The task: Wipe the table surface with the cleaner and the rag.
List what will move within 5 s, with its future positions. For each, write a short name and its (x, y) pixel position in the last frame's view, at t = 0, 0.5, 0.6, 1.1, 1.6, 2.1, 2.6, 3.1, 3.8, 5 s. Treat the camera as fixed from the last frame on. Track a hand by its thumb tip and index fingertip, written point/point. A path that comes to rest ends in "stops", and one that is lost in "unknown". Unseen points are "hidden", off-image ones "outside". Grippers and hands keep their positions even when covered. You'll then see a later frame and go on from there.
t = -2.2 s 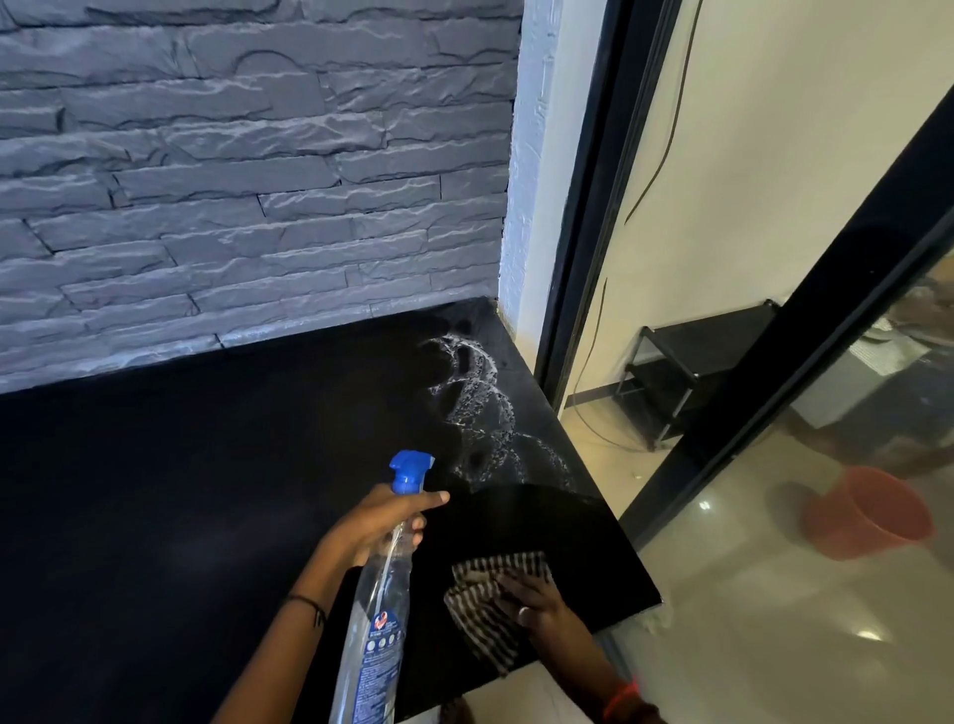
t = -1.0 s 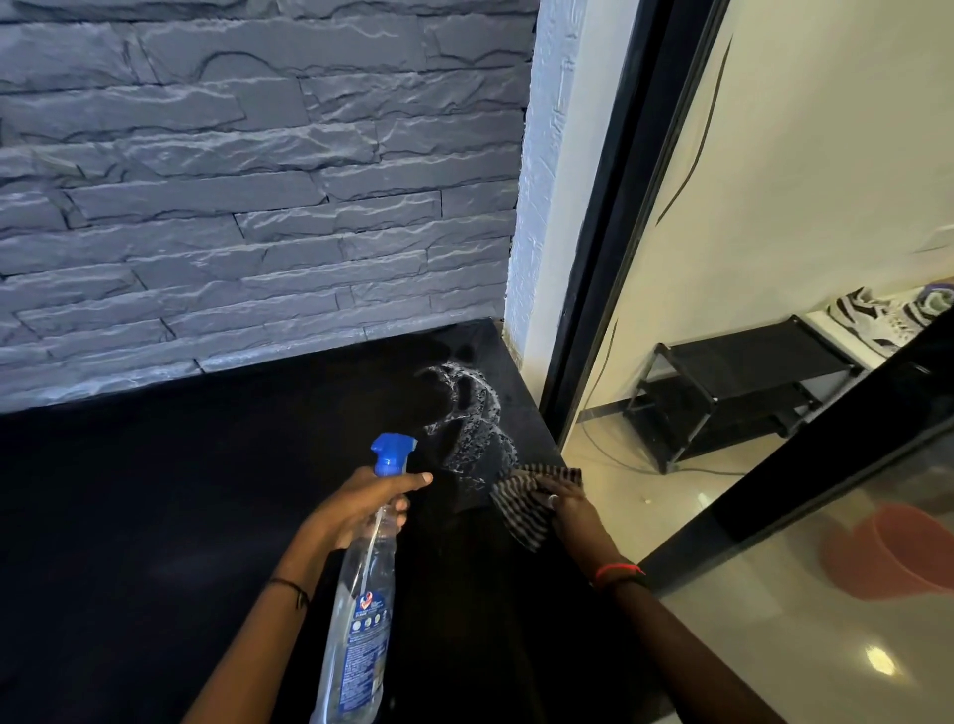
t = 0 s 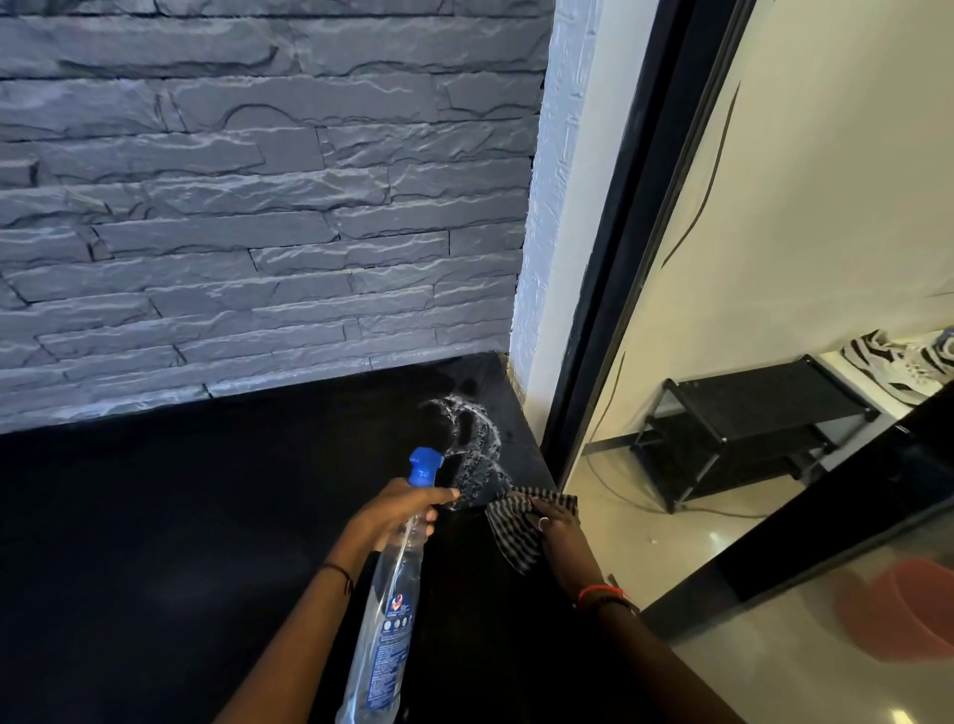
clear spray bottle with blue nozzle: (394, 591) (417, 558) (425, 553) (467, 590) (412, 599) (391, 582) (348, 560) (332, 515) (372, 456) (303, 477)
black and white checkered rag: (526, 522) (527, 524) (528, 524) (531, 526) (514, 469) (487, 544) (461, 432) (500, 455) (465, 459) (429, 377)
left hand: (461, 497)/(443, 498) (469, 466)/(457, 468) (475, 460)/(461, 464) (524, 500)/(509, 501) (461, 493)/(443, 498) (423, 471)/(407, 480) (390, 456)/(378, 465) (377, 426)/(362, 433) (421, 380)/(406, 386) (340, 396)/(326, 406)
right hand: (525, 519)/(529, 522) (532, 520)/(529, 510) (530, 517)/(528, 512) (539, 547)/(527, 530) (527, 475)/(513, 458) (508, 555)/(479, 551) (477, 442)/(463, 431) (503, 458)/(502, 453) (488, 464)/(465, 451) (439, 387)/(432, 387)

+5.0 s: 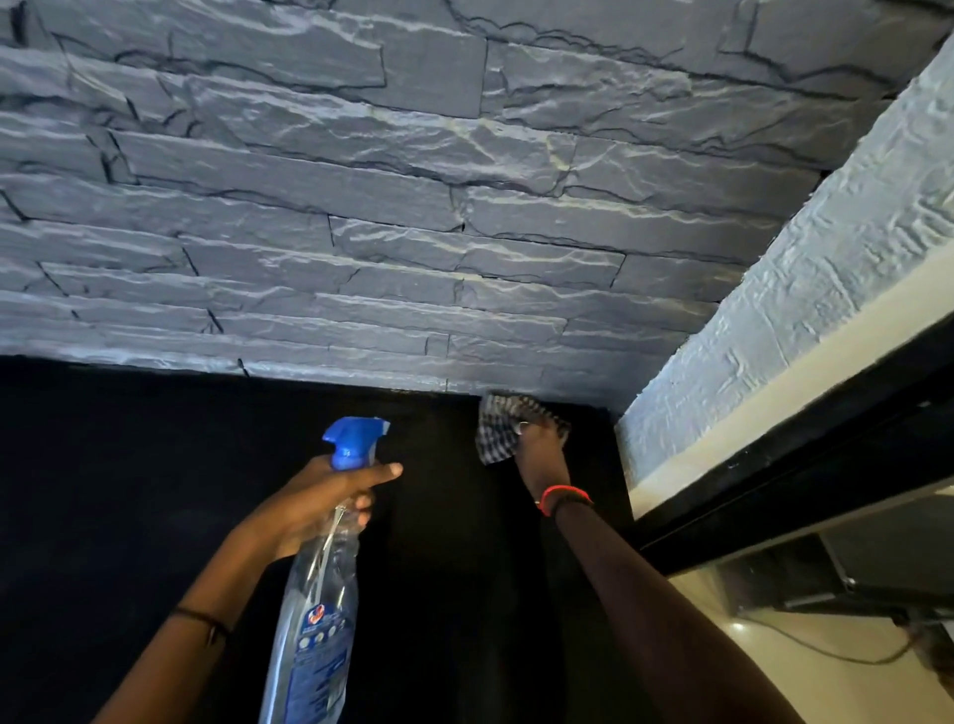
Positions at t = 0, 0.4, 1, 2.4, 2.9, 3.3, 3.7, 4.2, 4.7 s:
clear spray bottle with blue nozzle: (322, 597) (307, 589) (297, 615) outside outside outside outside outside outside
black and white checkered rag: (514, 425) (412, 414) (587, 427) outside outside outside outside outside outside
left hand: (403, 472)/(380, 477) (382, 459)/(361, 464) (376, 484)/(355, 487) outside outside outside outside outside outside
right hand: (526, 446)/(514, 437) (426, 419)/(405, 404) (609, 443)/(598, 435) outside outside outside outside outside outside

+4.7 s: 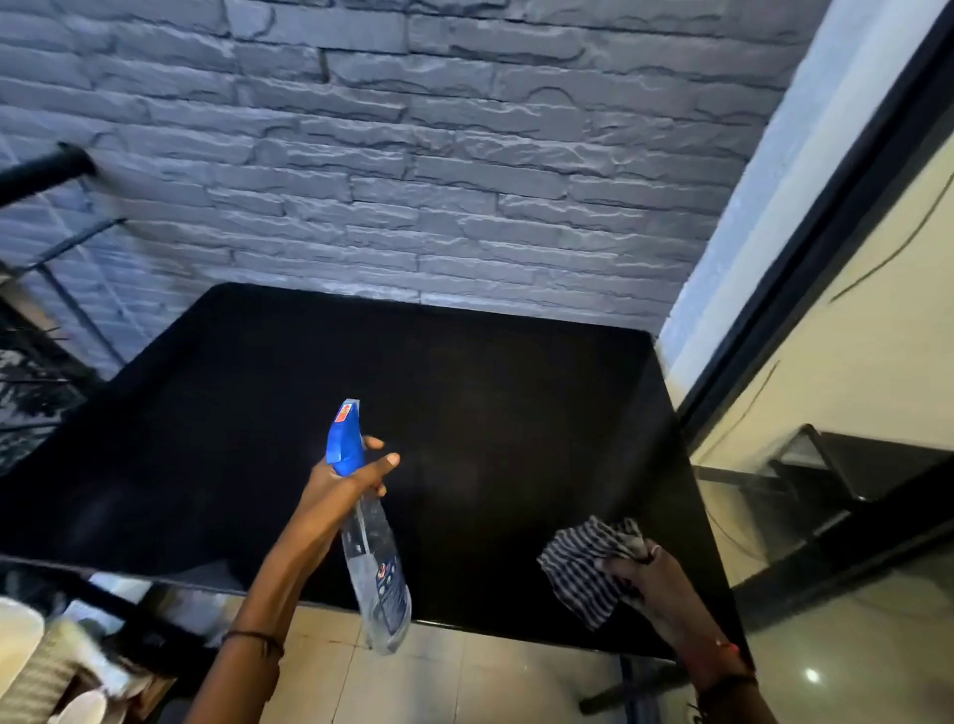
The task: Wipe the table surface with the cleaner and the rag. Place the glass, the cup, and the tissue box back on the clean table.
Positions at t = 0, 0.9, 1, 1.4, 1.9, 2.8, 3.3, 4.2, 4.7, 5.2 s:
clear spray bottle with blue nozzle: (368, 540) outside outside outside outside outside outside outside stops
black and white checkered rag: (592, 567) (73, 593) (1, 608) outside outside outside outside outside stops
left hand: (398, 458)/(384, 448) outside outside outside outside outside outside outside outside outside
right hand: (598, 567)/(603, 543) (77, 585)/(86, 555) (5, 602)/(15, 571) outside outside outside outside/(7, 681) outside outside outside

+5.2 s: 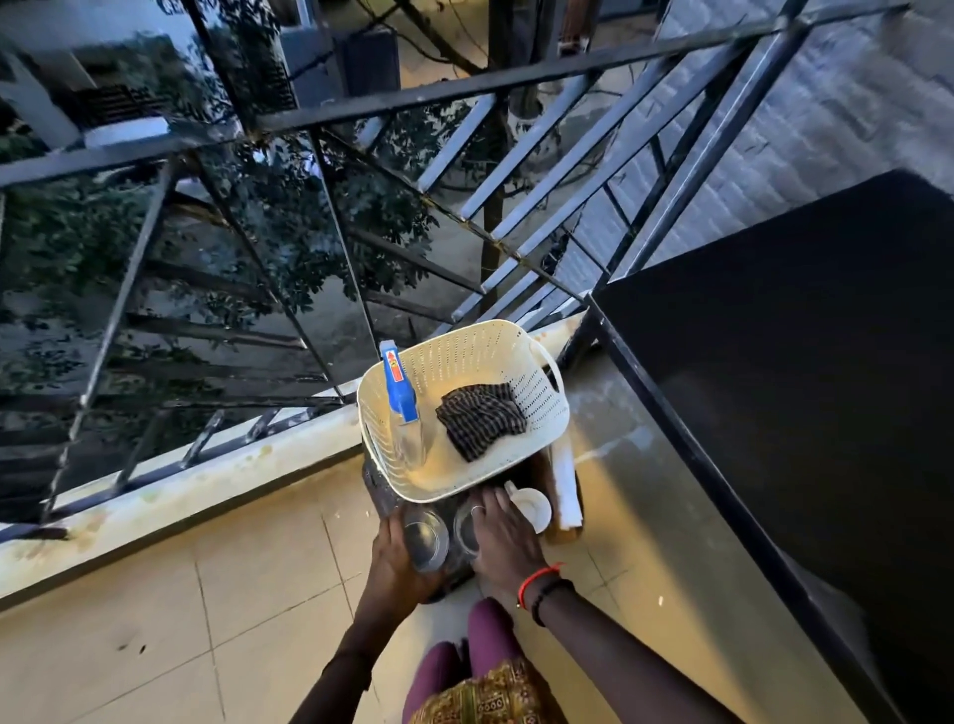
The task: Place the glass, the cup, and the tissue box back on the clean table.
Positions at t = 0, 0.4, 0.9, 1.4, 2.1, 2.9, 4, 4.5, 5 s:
clear patterned drinking glass: (422, 540) (418, 551) (490, 547) (722, 599) outside outside outside outside outside
clear drinking glass: (475, 530) (478, 549) (575, 569) (874, 682) outside outside outside outside outside
left hand: (458, 571)/(415, 508) (444, 598)/(408, 523) (527, 623)/(477, 505) (798, 701)/(747, 528) outside outside outside outside outside
right hand: (484, 575)/(480, 535) (478, 613)/(479, 553) (574, 615)/(593, 521) outside outside outside outside outside outside

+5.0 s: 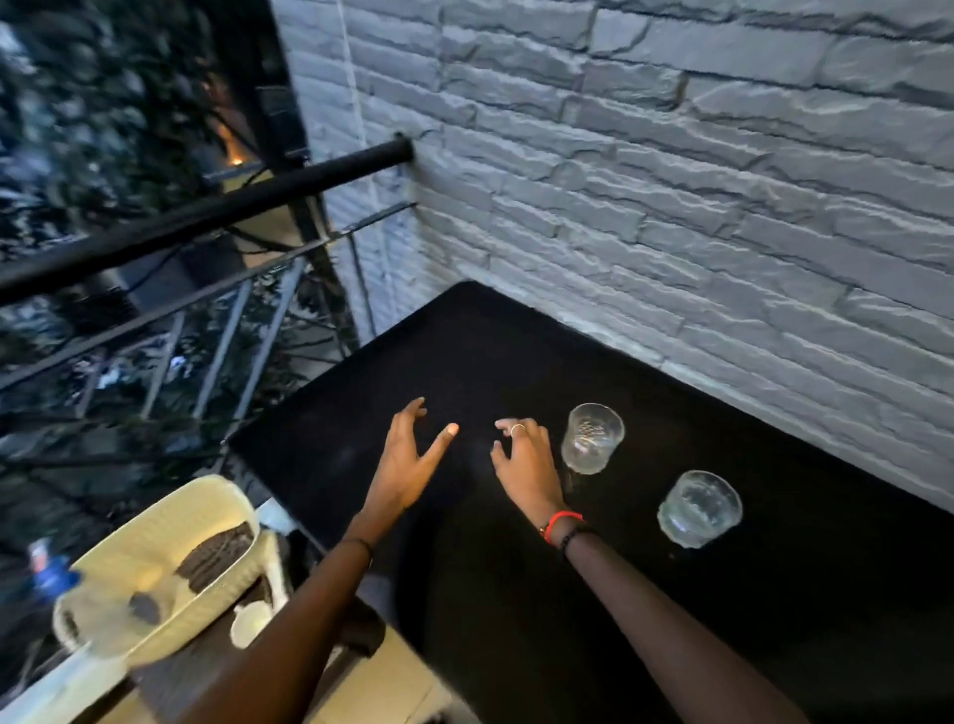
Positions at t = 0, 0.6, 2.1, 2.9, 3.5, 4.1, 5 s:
small white cup: (252, 624) (252, 624) (241, 640) (237, 648) (432, 621) (575, 568) (591, 535)
wooden tissue holder with white tissues: (277, 575) (277, 575) (248, 574) (262, 640) (565, 697) (781, 672) (823, 610)
left hand: (451, 428)/(420, 398) (212, 580)/(191, 564) (252, 661)/(232, 621) (242, 673)/(243, 610) (439, 647)/(436, 586) (583, 592)/(578, 542) (628, 570)/(597, 487)
right hand: (496, 440)/(498, 420) (253, 527)/(248, 517) (242, 589)/(264, 575) (256, 616)/(298, 602) (554, 649)/(599, 653) (769, 634)/(815, 659) (812, 566)/(848, 602)

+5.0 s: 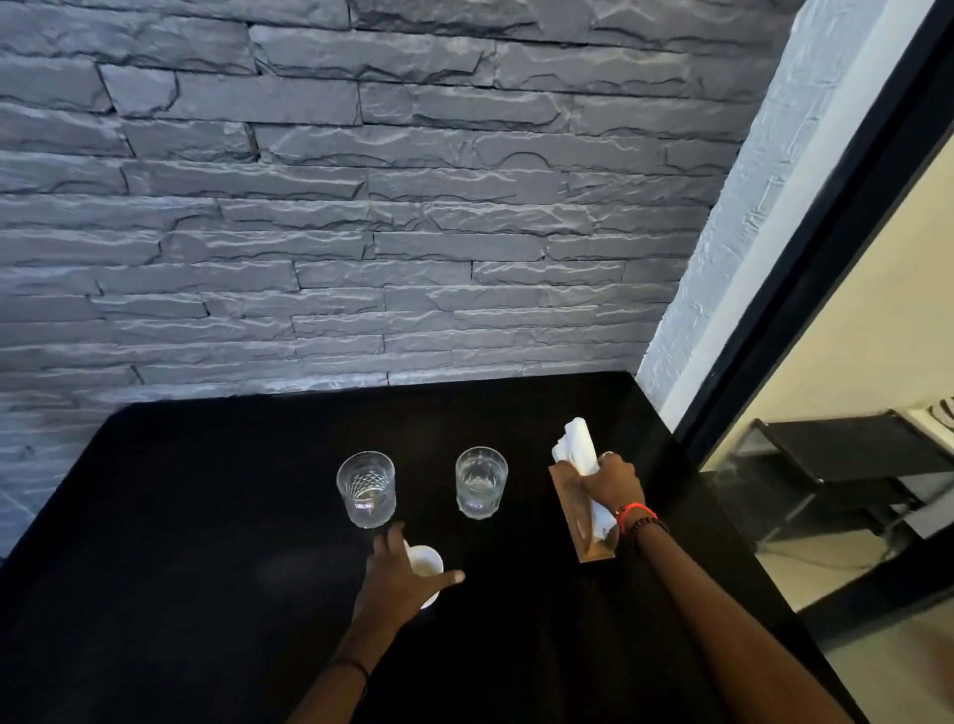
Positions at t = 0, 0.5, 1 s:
wooden tissue holder with white tissues: (584, 493) (607, 460) (611, 461)
left hand: (467, 577)/(404, 525) (435, 548)/(385, 510) (372, 428)/(342, 405)
right hand: (564, 466)/(591, 473) (593, 440)/(615, 446) (623, 369)/(652, 370)

